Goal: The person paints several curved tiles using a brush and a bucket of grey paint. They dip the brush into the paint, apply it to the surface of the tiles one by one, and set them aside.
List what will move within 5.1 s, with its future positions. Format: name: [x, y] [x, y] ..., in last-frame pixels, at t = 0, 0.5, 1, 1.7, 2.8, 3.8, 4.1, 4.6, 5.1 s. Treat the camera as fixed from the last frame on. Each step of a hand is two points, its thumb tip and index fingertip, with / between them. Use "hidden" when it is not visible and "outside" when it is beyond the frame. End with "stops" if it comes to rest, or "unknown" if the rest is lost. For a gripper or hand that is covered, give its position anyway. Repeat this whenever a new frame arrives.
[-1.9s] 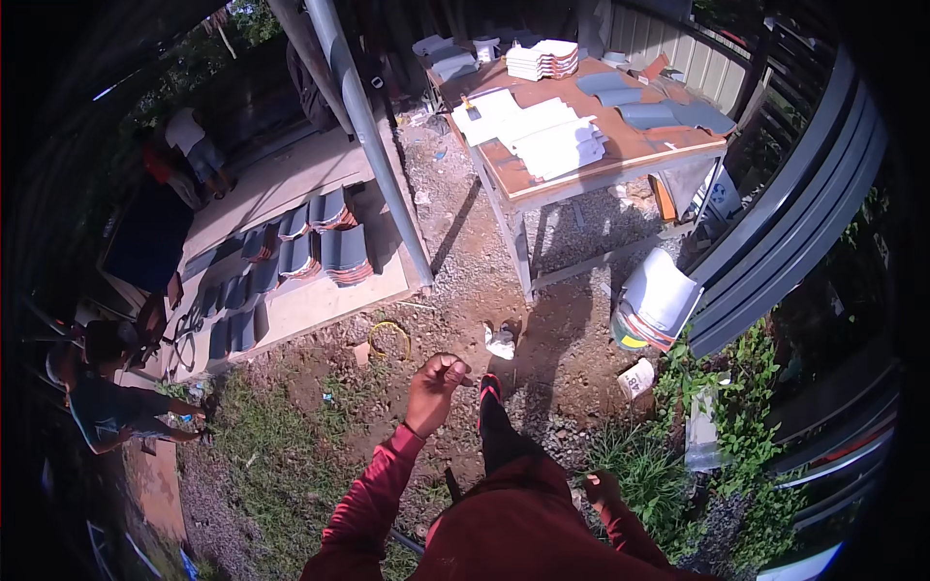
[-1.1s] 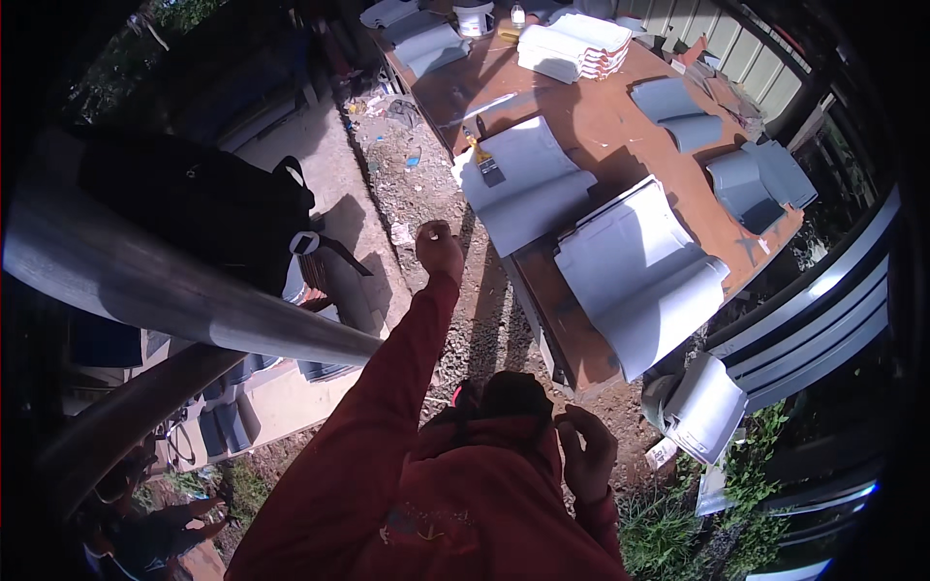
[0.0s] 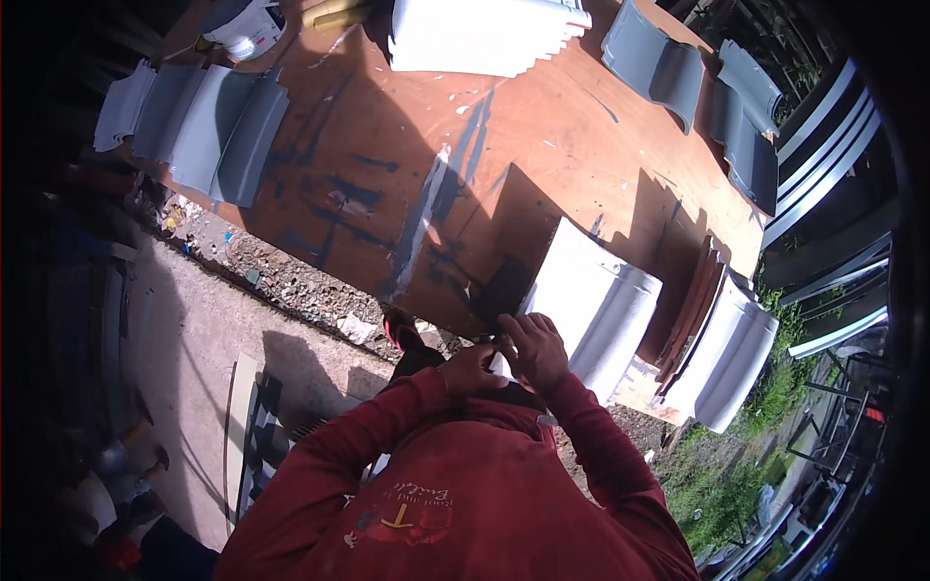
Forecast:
yellow-handled paintbrush: hidden [639, 345] [634, 349] [401, 147] [434, 107] [246, 22] outside [293, 21] outside
curved roof tile: [584, 311] [545, 300] [458, 250] [362, 211] [353, 195] stops
white bucket of grey paint: [244, 26] [244, 26] [244, 26] [244, 26] [244, 26] [244, 26] [244, 26] [250, 19] outside
left hand: [505, 378]/[503, 354] [465, 310]/[456, 308] [374, 271]/[376, 266] [292, 236]/[294, 233] [238, 244]/[245, 252] [230, 318]/[234, 321] [154, 155]/[159, 155] [207, 2]/[226, 12] outside
right hand: [504, 343]/[508, 329] [659, 359]/[667, 365] [681, 379]/[672, 374] [391, 116]/[382, 115] [413, 72]/[417, 72] [206, 3]/[216, 7] outside outside outside

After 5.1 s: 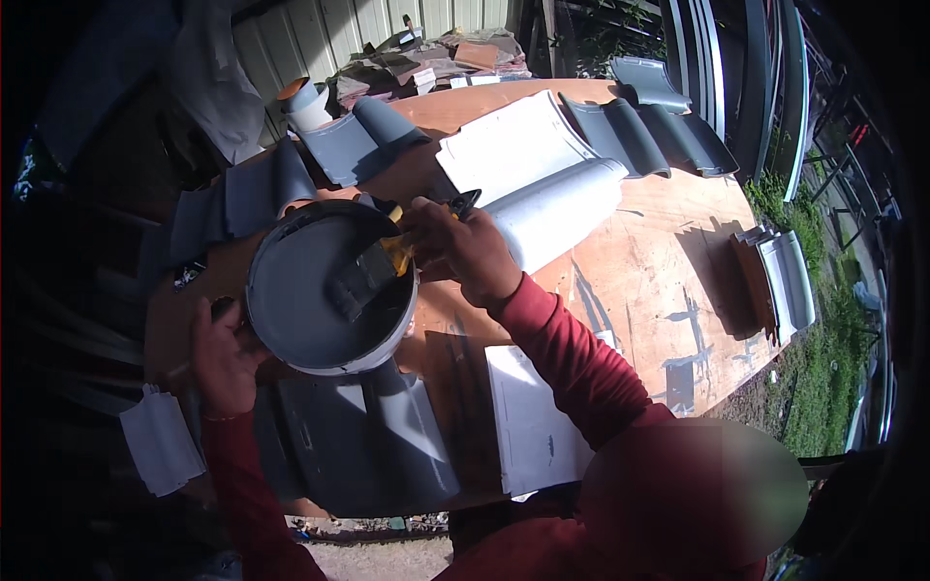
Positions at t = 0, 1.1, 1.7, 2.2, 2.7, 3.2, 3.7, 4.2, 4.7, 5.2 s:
yellow-handled paintbrush: [392, 256] [707, 265] [708, 267] [606, 359] [556, 359] [532, 358] [535, 364] [529, 356] [531, 411] [539, 479]
curved roof tile: [541, 415] [541, 415] [557, 412] stops
white bucket of grey paint: [331, 290] [651, 272] stops
left hand: [196, 301]/[257, 287] [601, 274]/[580, 276] [495, 460]/[490, 469] [506, 514]/[496, 503] [442, 575]/[439, 572] [442, 556]/[441, 551] [461, 573]/[455, 569] [497, 572]/[490, 568] outside outside
right hand: [424, 203]/[413, 222] [730, 234]/[712, 255] [736, 244]/[721, 253] [609, 357]/[610, 358] [557, 352]/[565, 348] [548, 344]/[545, 344] [540, 365]/[544, 361] [539, 360]/[538, 355] [542, 411]/[536, 401] [556, 475]/[548, 469]

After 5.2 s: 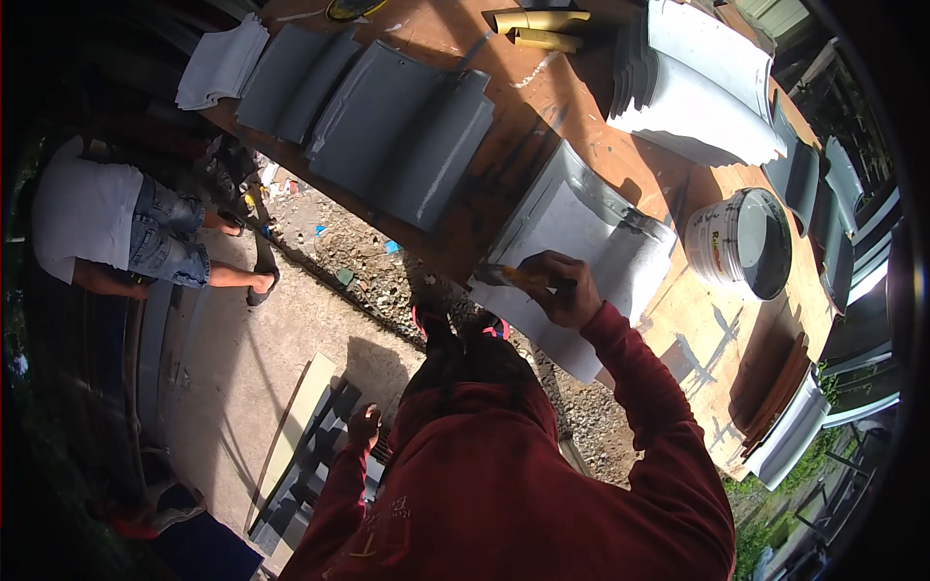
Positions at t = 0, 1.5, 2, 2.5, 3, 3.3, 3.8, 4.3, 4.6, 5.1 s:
yellow-handled paintbrush: [509, 275] [478, 286] [513, 240] [491, 312] [490, 299] [494, 301] [516, 288] [529, 294] [613, 186] [631, 198]
left hand: [377, 410]/[375, 404] [391, 392]/[389, 387] [360, 370]/[358, 363] [396, 415]/[394, 408] [411, 440]/[408, 434] [409, 430]/[407, 423] [398, 421]/[394, 414] [388, 411]/[385, 405] [404, 389]/[400, 383] [408, 414]/[405, 407]
right hand: [526, 288]/[527, 273] [492, 302]/[487, 296] [523, 258]/[522, 250] [506, 335]/[500, 327] [515, 322]/[500, 314] [513, 329]/[501, 314] [533, 301]/[531, 290] [546, 299]/[545, 288] [613, 176]/[616, 179] [637, 186]/[644, 192]

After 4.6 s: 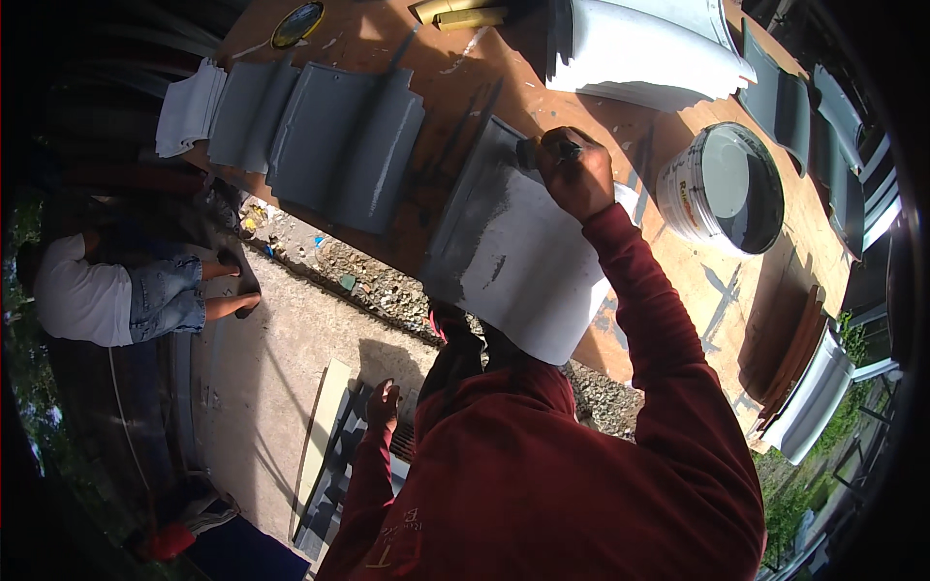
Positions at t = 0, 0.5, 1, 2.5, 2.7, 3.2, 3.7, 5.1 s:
yellow-handled paintbrush: [539, 153] [569, 160] [491, 252] [474, 249] [461, 319] [493, 333] [492, 352] [489, 336]
left hand: [395, 386]/[393, 381] [407, 410]/[405, 403] [394, 408]/[393, 402] [401, 418]/[399, 411] [411, 424]/[407, 416] [436, 435]/[433, 429] [437, 441]/[437, 435] [402, 427]/[401, 419]
right hand: [536, 141]/[542, 144] [572, 146]/[583, 151] [504, 258]/[501, 249] [490, 260]/[483, 253] [479, 323]/[468, 319] [488, 327]/[486, 322] [498, 351]/[493, 347] [493, 342]/[491, 335]

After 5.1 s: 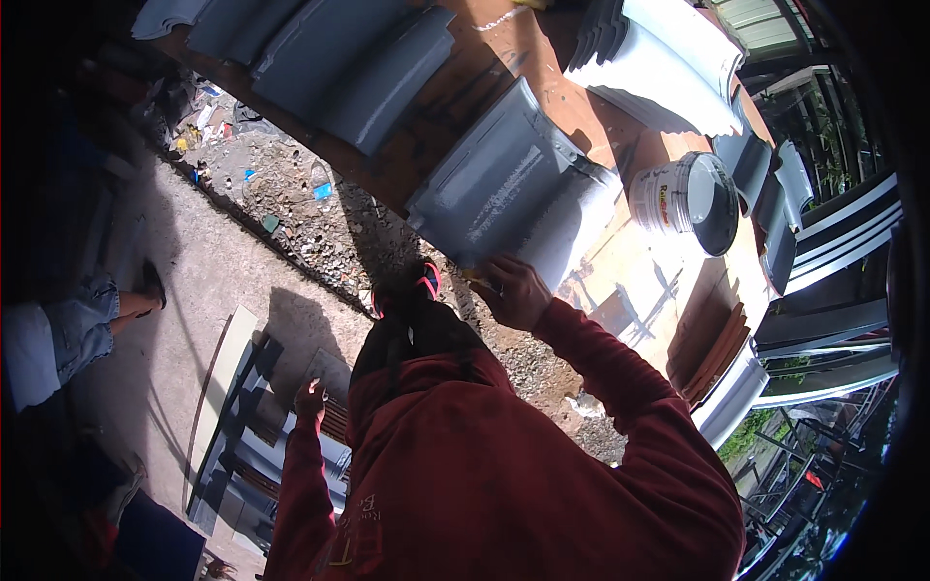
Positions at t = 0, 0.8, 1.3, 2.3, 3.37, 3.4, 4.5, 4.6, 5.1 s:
yellow-handled paintbrush: [475, 277] [475, 246] [487, 228] [537, 155] [489, 203] [518, 187] [594, 147] [592, 141] [575, 144]
left hand: [321, 385]/[319, 376] [316, 364]/[312, 356] [322, 361]/[315, 351] [305, 355]/[302, 347] [331, 347]/[330, 340] [333, 346]/[331, 338] [334, 361]/[329, 352] [341, 349]/[339, 344] [340, 351]/[337, 345]
right hand: [477, 284]/[478, 277] [480, 254]/[484, 244] [489, 233]/[490, 224] [538, 159]/[541, 153] [493, 199]/[498, 196] [520, 186]/[525, 186] [594, 135]/[597, 138] [594, 136]/[596, 134] [583, 140]/[580, 136]

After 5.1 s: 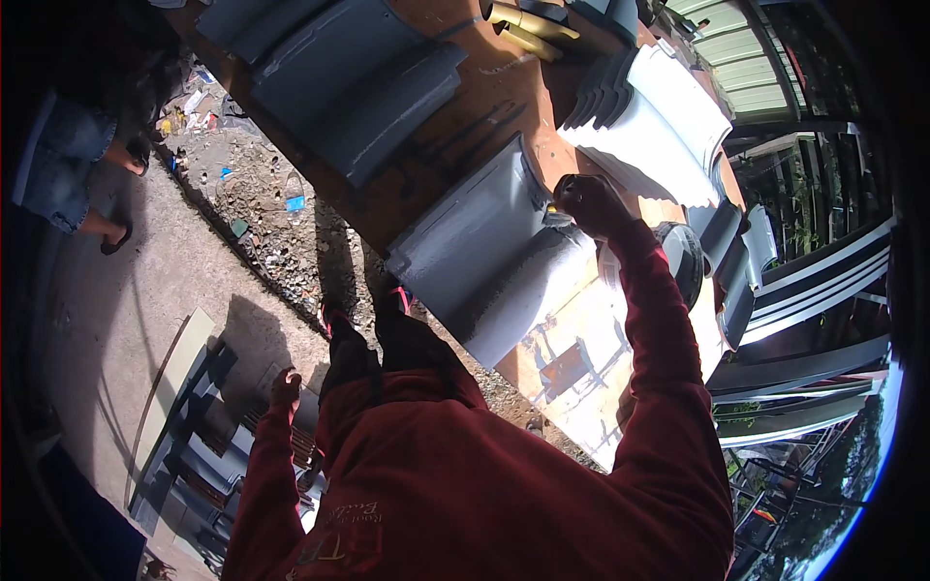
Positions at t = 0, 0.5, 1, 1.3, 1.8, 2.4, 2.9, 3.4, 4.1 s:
yellow-handled paintbrush: [557, 205] [455, 287] [465, 288] [460, 283] [537, 197] [481, 260] [462, 237] [526, 180] [695, 270]
left hand: [297, 373]/[294, 366] [298, 370]/[295, 362] [288, 359]/[286, 352] [285, 365]/[284, 359] [264, 378]/[262, 370] [296, 390]/[292, 378] [293, 397]/[289, 389] [296, 409]/[291, 399] [308, 382]/[302, 378]
right hand: [565, 202]/[562, 197] [455, 295]/[461, 289] [456, 292]/[462, 291] [451, 299]/[458, 297] [541, 209]/[543, 200] [480, 265]/[481, 257] [461, 255]/[467, 246] [520, 201]/[532, 191] [696, 278]/[698, 274]

